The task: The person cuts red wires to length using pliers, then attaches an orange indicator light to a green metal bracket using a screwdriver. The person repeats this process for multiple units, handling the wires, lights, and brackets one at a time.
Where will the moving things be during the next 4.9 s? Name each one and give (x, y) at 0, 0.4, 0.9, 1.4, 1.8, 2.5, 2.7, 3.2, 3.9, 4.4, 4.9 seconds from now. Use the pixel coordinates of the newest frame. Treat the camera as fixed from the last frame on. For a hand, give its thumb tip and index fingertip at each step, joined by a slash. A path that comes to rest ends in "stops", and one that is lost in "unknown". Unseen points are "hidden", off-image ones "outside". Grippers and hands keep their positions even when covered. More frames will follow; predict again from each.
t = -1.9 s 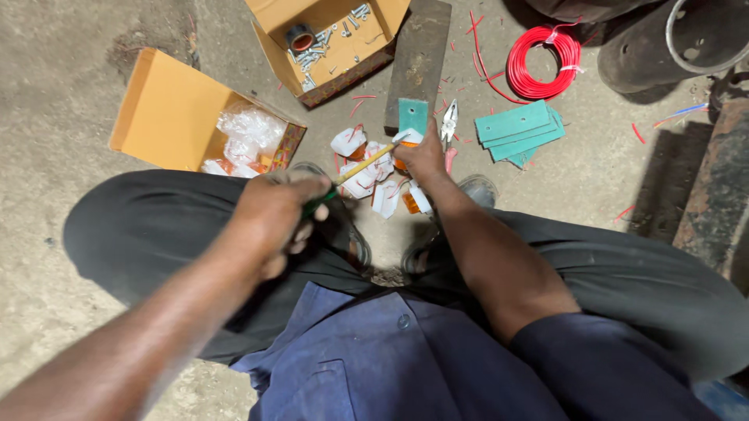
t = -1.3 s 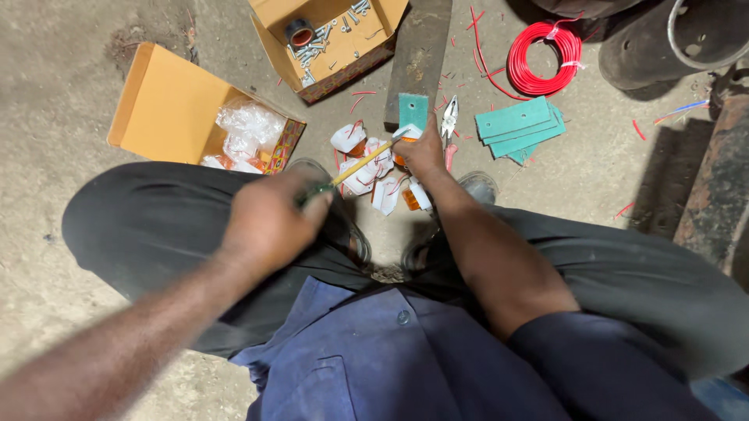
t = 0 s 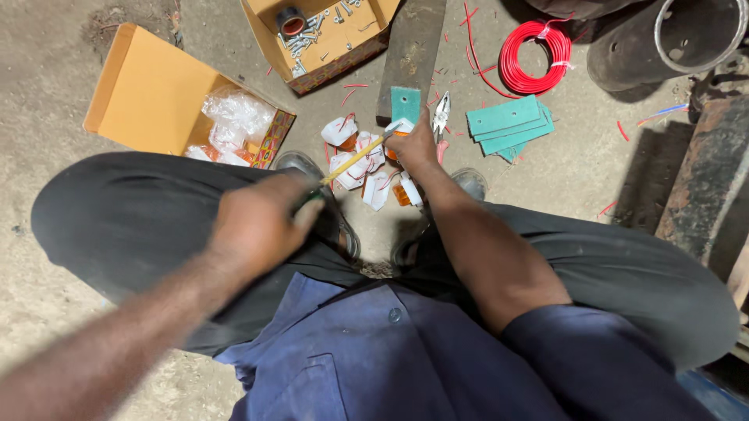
screwdriver with green handle and yellow shaft: (330, 178) (336, 178) (331, 184) (332, 175) (332, 166) (337, 154) (340, 177) (342, 150) (334, 160) (341, 154) (332, 133)
orange indicator light on green bracket: (400, 131) (401, 131) (400, 131) (401, 128) (400, 129) (404, 124) (409, 120) stops
left hand: (304, 203)/(307, 185) (319, 197)/(320, 181) (317, 194)/(313, 185) (317, 190)/(317, 176) (301, 204)/(309, 183) (308, 193)/(309, 176) (329, 183)/(326, 173) (317, 184)/(317, 166) (325, 170)/(321, 156) (326, 172)/(324, 157) (309, 161)/(301, 140)
right hand: (386, 136)/(410, 100) (385, 136)/(409, 102) (383, 133)/(412, 102) (385, 132)/(412, 99) (384, 133)/(409, 101) (389, 124)/(417, 88) (389, 118)/(419, 89) (394, 122)/(419, 86) (395, 122)/(420, 85) (393, 120)/(419, 83) (385, 110)/(403, 79)

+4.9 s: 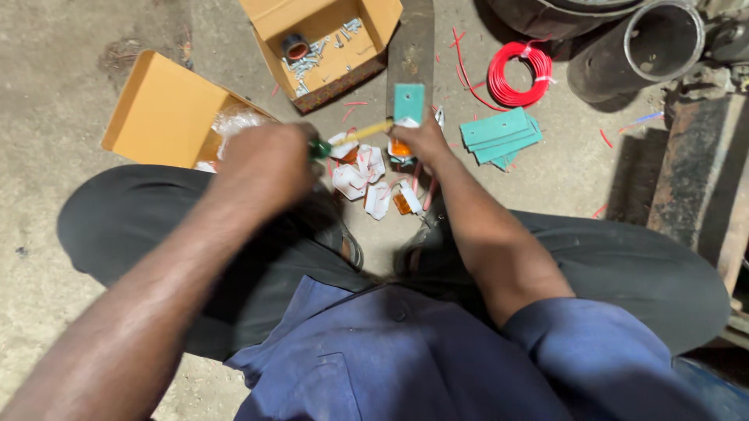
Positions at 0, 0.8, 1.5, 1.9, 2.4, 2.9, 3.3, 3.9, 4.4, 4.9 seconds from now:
screwdriver with green handle and yellow shaft: (337, 143) (268, 7) (242, 30) (259, 30) (363, 90) (345, 96) (324, 138) (331, 176) (328, 178) (324, 163)
orange indicator light on green bracket: (405, 131) (357, 91) (350, 65) (352, 53) (421, 123) (405, 147) (399, 132) (394, 128) stops
left hand: (316, 169)/(309, 150) (309, 67)/(292, 53) (299, 76)/(287, 61) (317, 85)/(295, 72) (370, 140)/(351, 131) (341, 142)/(321, 118) (310, 178)/(302, 149) (320, 215)/(306, 185) (305, 190)/(304, 219) (313, 197)/(306, 180)
right hand: (384, 125)/(400, 97) (399, 70)/(357, 98) (344, 119)/(336, 119) (403, 40)/(396, 31) (411, 92)/(442, 79) (392, 122)/(421, 113) (378, 134)/(400, 107) (374, 120)/(400, 103) (373, 130)/(397, 105) (373, 127)/(393, 104)

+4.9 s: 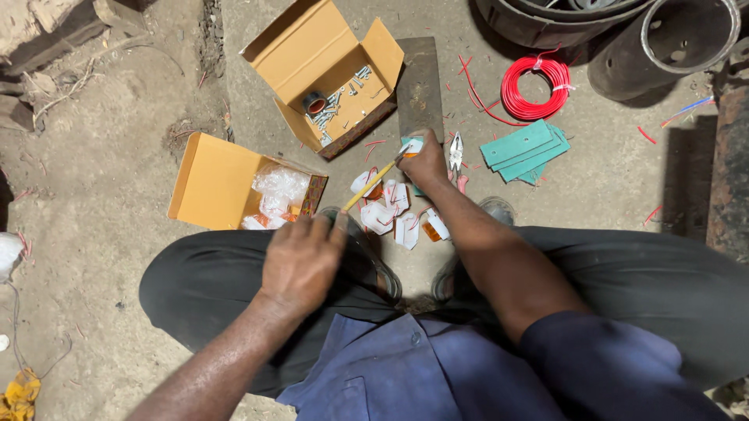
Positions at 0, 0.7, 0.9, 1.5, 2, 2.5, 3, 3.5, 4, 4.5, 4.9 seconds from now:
left hand: (341, 240)/(333, 225) (337, 225)/(332, 218) (321, 239)/(326, 216) (330, 230)/(329, 208) (331, 228)/(333, 205) (329, 230)/(332, 210) (329, 232)/(334, 208) (324, 226)/(328, 206) (327, 232)/(329, 207) (331, 237)/(333, 211) (325, 233)/(334, 213)
right hand: (395, 159)/(412, 134) (395, 158)/(400, 138) (396, 157)/(402, 148) (394, 151)/(402, 144) (397, 154)/(404, 131) (395, 153)/(419, 123) stops

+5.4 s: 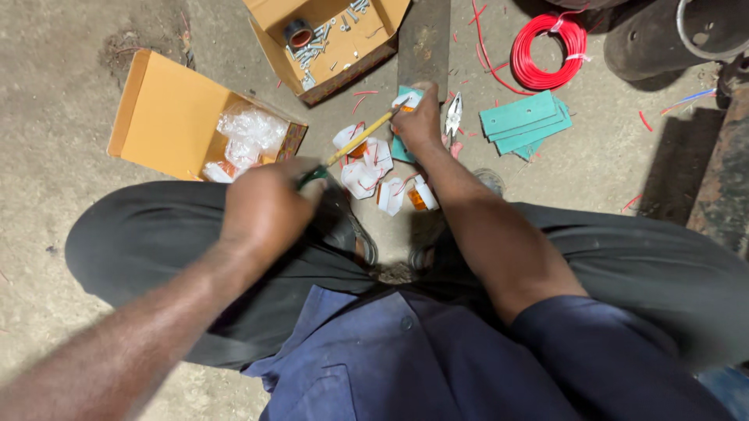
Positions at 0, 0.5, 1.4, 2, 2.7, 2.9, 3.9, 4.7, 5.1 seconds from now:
screwdriver with green handle and yellow shaft: (331, 160) (333, 158) (337, 150) (332, 154) (347, 149) (325, 159) (332, 150) (329, 161) (334, 145)
left hand: (309, 184)/(314, 160) (318, 176)/(319, 161) (306, 197)/(322, 173) (298, 194)/(316, 167) (314, 193)/(322, 170) (309, 176)/(309, 161) (307, 199)/(323, 173) (315, 179)/(309, 164) (311, 186)/(313, 172)

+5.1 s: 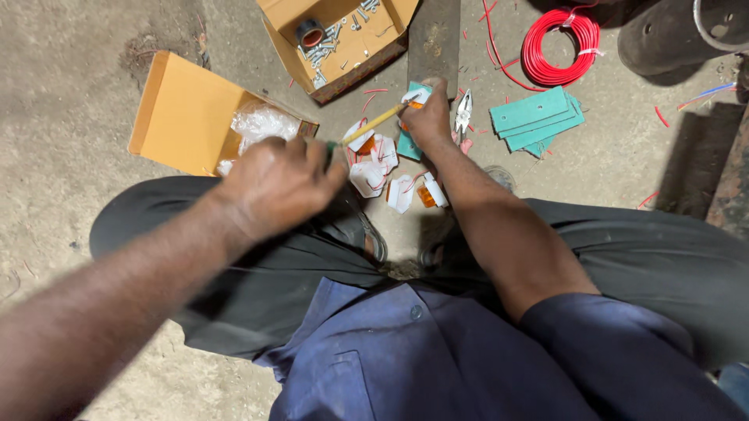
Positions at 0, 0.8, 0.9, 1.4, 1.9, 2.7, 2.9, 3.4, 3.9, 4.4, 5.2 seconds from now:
screwdriver with green handle and yellow shaft: (345, 141) (341, 162) (338, 155) (340, 156) (341, 149) (339, 155) (345, 142) (353, 141) (329, 110) (362, 152) (422, 173)
orange indicator light on green bracket: (415, 105) (414, 108) (413, 107) (413, 107) (414, 105) (413, 107) (412, 107) (415, 106) (479, 68) (520, 10) (520, 10)
left hand: (323, 182)/(324, 168) (326, 178)/(321, 163) (325, 171)/(321, 156) (325, 176)/(322, 158) (323, 172)/(325, 157) (330, 160)/(321, 157) (321, 166)/(324, 153) (331, 165)/(334, 148) (323, 137)/(307, 117) (348, 168)/(340, 155) (376, 156)/(377, 156)
right hand: (395, 99)/(423, 75) (393, 104)/(420, 78) (394, 103)/(419, 77) (395, 104)/(419, 77) (395, 105)/(420, 76) (393, 101)/(425, 69) (396, 103)/(422, 73) (399, 103)/(425, 77) (466, 38)/(491, 19) (535, 41)/(532, 32) (517, 130)/(515, 100)

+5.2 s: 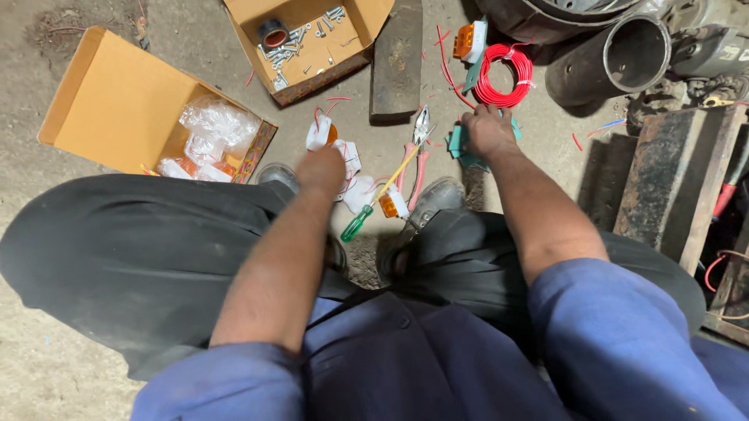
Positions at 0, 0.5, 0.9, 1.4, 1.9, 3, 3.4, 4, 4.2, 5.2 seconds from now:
green metal bracket with holes: (470, 136) (466, 106) (464, 110) (431, 34) (408, 10) outside outside outside outside (491, 36)
orange indicator light with white back: (321, 133) (319, 147) (344, 115) (352, 81) (354, 83) (359, 62) (372, 33) hidden hidden hidden
left hand: (332, 163)/(332, 164) (331, 117)/(315, 118) (362, 64)/(348, 76) (360, 54)/(356, 60) (371, 42)/(363, 36) (362, 12)/(356, 8) outside outside outside (435, 35)/(446, 0)
right hand: (464, 147)/(462, 120) (441, 82)/(458, 63) (412, 74)/(415, 63) (434, 16)/(433, 1) (416, 12)/outside (398, 0)/outside outside outside outside (456, 10)/(476, 5)

